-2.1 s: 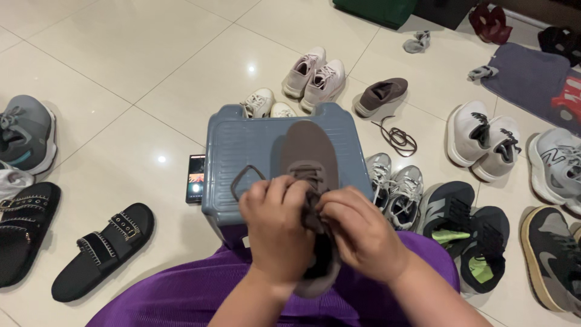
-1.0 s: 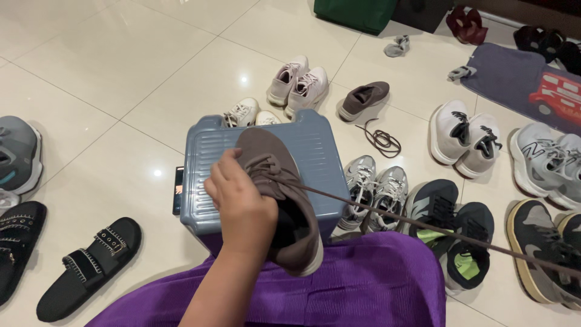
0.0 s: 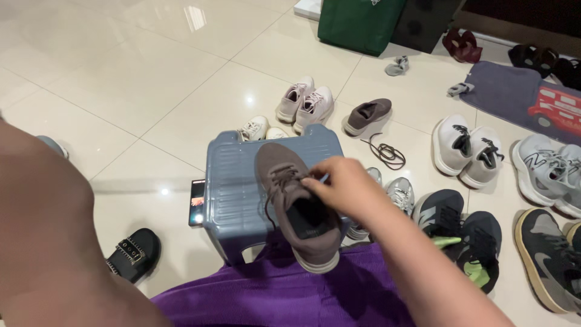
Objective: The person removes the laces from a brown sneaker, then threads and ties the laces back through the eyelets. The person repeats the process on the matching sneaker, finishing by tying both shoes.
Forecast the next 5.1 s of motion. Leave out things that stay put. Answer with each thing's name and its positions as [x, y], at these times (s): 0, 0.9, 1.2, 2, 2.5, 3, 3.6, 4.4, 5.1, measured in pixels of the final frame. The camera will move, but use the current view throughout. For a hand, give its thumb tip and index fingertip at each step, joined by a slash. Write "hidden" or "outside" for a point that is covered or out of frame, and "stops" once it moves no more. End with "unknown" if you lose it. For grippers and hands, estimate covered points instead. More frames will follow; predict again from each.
brown sneaker: [297, 202] [302, 207] [304, 211] [306, 210] [306, 211] [307, 212] [305, 211] [301, 206] [302, 205]
brown shoelace: [277, 183] [288, 175] [299, 177] [294, 179] [294, 179] [293, 181] [291, 180] [303, 181] [327, 183]
left hand: [39, 71]/[73, 63] [286, 178]/[291, 187] [299, 183]/[297, 187] [308, 193]/[306, 194] [311, 195]/[307, 200] [310, 193]/[306, 198] [308, 194]/[304, 196] [289, 207]/[260, 160] [279, 205]/[248, 165]
right hand: [307, 179]/[312, 172] [314, 181]/[315, 180] [323, 178]/[315, 183] [323, 175]/[315, 187] [323, 176]/[314, 187] [318, 183]/[310, 189] [318, 190]/[315, 184] [374, 150]/[363, 160] outside/[575, 166]

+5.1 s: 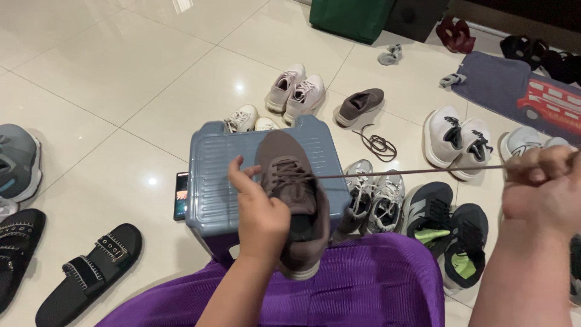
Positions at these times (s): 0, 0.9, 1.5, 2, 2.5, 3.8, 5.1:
brown sneaker: [292, 200] [295, 186] [303, 200] [308, 199] [306, 200] [295, 207] [295, 208]
brown shoelace: [318, 176] [292, 168] [302, 179] [311, 181] [306, 181] [294, 186] [292, 184]
left hand: [268, 200]/[237, 158] [261, 177]/[260, 166] [283, 200]/[293, 192] [301, 199]/[304, 187] [284, 200]/[287, 179] [275, 187]/[271, 190] [286, 213]/[269, 186]
right hand: [576, 157]/[563, 162] [324, 200]/[325, 162] [309, 225]/[313, 201] [323, 205]/[329, 208] [322, 191]/[323, 184] [305, 190]/[310, 185] [305, 219]/[315, 182]

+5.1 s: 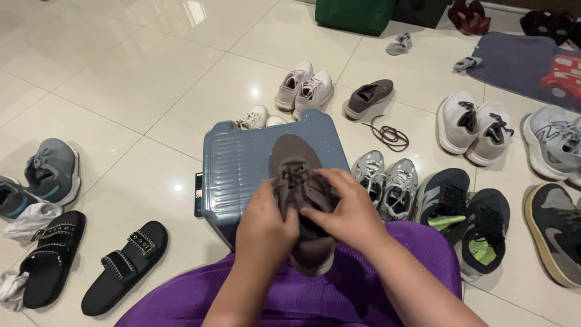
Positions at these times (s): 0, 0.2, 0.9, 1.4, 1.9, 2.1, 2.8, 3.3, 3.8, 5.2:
brown sneaker: [300, 200] [298, 198] [293, 195] [293, 195] [286, 201] [283, 200] [323, 198] [346, 171] [326, 187] [318, 190]
brown shoelace: [295, 177] [293, 176] [289, 170] [292, 184] [286, 195] [283, 198] [343, 204] [360, 166] [334, 178] [329, 170]
left hand: [290, 205]/[273, 180] [272, 198]/[264, 180] [253, 187]/[235, 183] [281, 223]/[280, 212] [290, 234]/[296, 220] [274, 216]/[280, 204] [333, 216]/[336, 208] [349, 192]/[351, 191] [335, 188]/[340, 187] [330, 195]/[331, 179]
right hand: [310, 211]/[318, 174] [328, 197]/[327, 171] [315, 195]/[315, 176] [323, 224]/[316, 195] [310, 237]/[314, 212] [307, 248]/[310, 220] [357, 211]/[359, 199] [373, 170]/[372, 171] [351, 178]/[350, 182] [334, 175]/[339, 170]

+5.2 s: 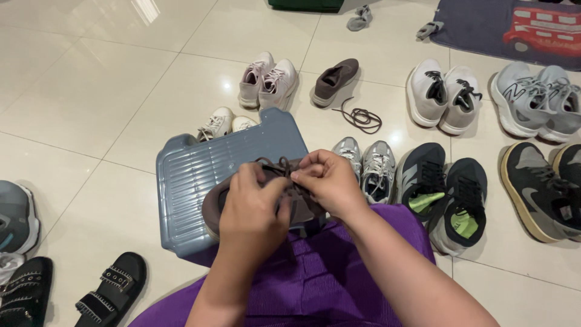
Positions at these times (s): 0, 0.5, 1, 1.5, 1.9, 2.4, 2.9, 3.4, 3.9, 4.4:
left hand: [286, 200]/[285, 184] [280, 200]/[281, 192] [281, 199]/[281, 184] [269, 179]/[254, 185] [265, 189]/[254, 182] [265, 200]/[265, 158] [283, 187]/[267, 183] [275, 182]/[268, 186] [273, 176]/[270, 176] [264, 189]/[273, 184]
right hand: [294, 174]/[299, 168] [291, 180]/[294, 171] [292, 178]/[295, 170] [301, 171]/[300, 172] [297, 175]/[294, 172] [283, 203]/[283, 192] [289, 207]/[284, 197] [294, 194]/[289, 189] [279, 189]/[280, 187] [283, 196]/[285, 192]

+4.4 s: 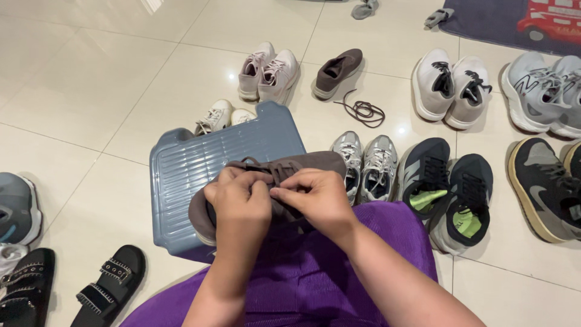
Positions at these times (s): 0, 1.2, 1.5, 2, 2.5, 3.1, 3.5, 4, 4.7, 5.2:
left hand: [259, 184]/[268, 180] [284, 205]/[279, 194] [284, 210]/[281, 186] [252, 185]/[246, 179] [252, 182]/[252, 170] [252, 177]/[258, 161] [266, 184]/[264, 170] [266, 211]/[259, 198] [253, 224]/[244, 217] [240, 155]/[243, 139]
right hand: [279, 192]/[281, 188] [280, 174]/[279, 171] [282, 173]/[281, 172] [290, 181]/[291, 181] [285, 193]/[288, 192] [292, 187]/[296, 193] [291, 188]/[295, 190] [289, 189]/[294, 190] [290, 190]/[296, 189] [281, 195]/[291, 177]

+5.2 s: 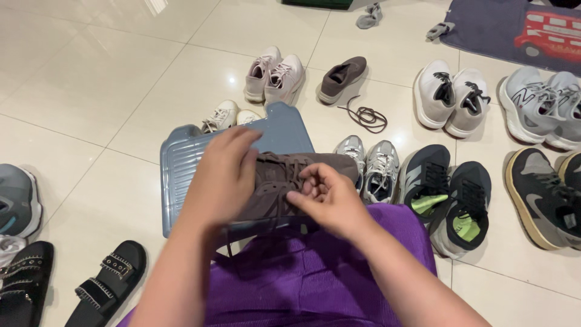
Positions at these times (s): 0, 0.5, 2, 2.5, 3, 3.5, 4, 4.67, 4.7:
brown sneaker: [277, 186] [257, 203] [253, 205] [254, 207] [257, 204] stops
brown shoelace: [289, 179] [259, 173] [234, 183] [224, 186] [245, 183] [250, 179] [245, 179] stops
left hand: [255, 155]/[257, 140] [238, 180]/[239, 183] [219, 193]/[216, 190] [207, 206]/[203, 204] [233, 178]/[232, 178] [243, 182]/[240, 185] [224, 176]/[217, 189] [235, 179]/[239, 189] [234, 178]/[236, 190]
right hand: [290, 196]/[299, 180] [258, 189]/[268, 164] [249, 194]/[243, 180] [248, 186]/[243, 174] [263, 187]/[256, 185] [257, 192]/[254, 191] [256, 195]/[253, 189] [254, 190]/[251, 188] [253, 189]/[250, 187]

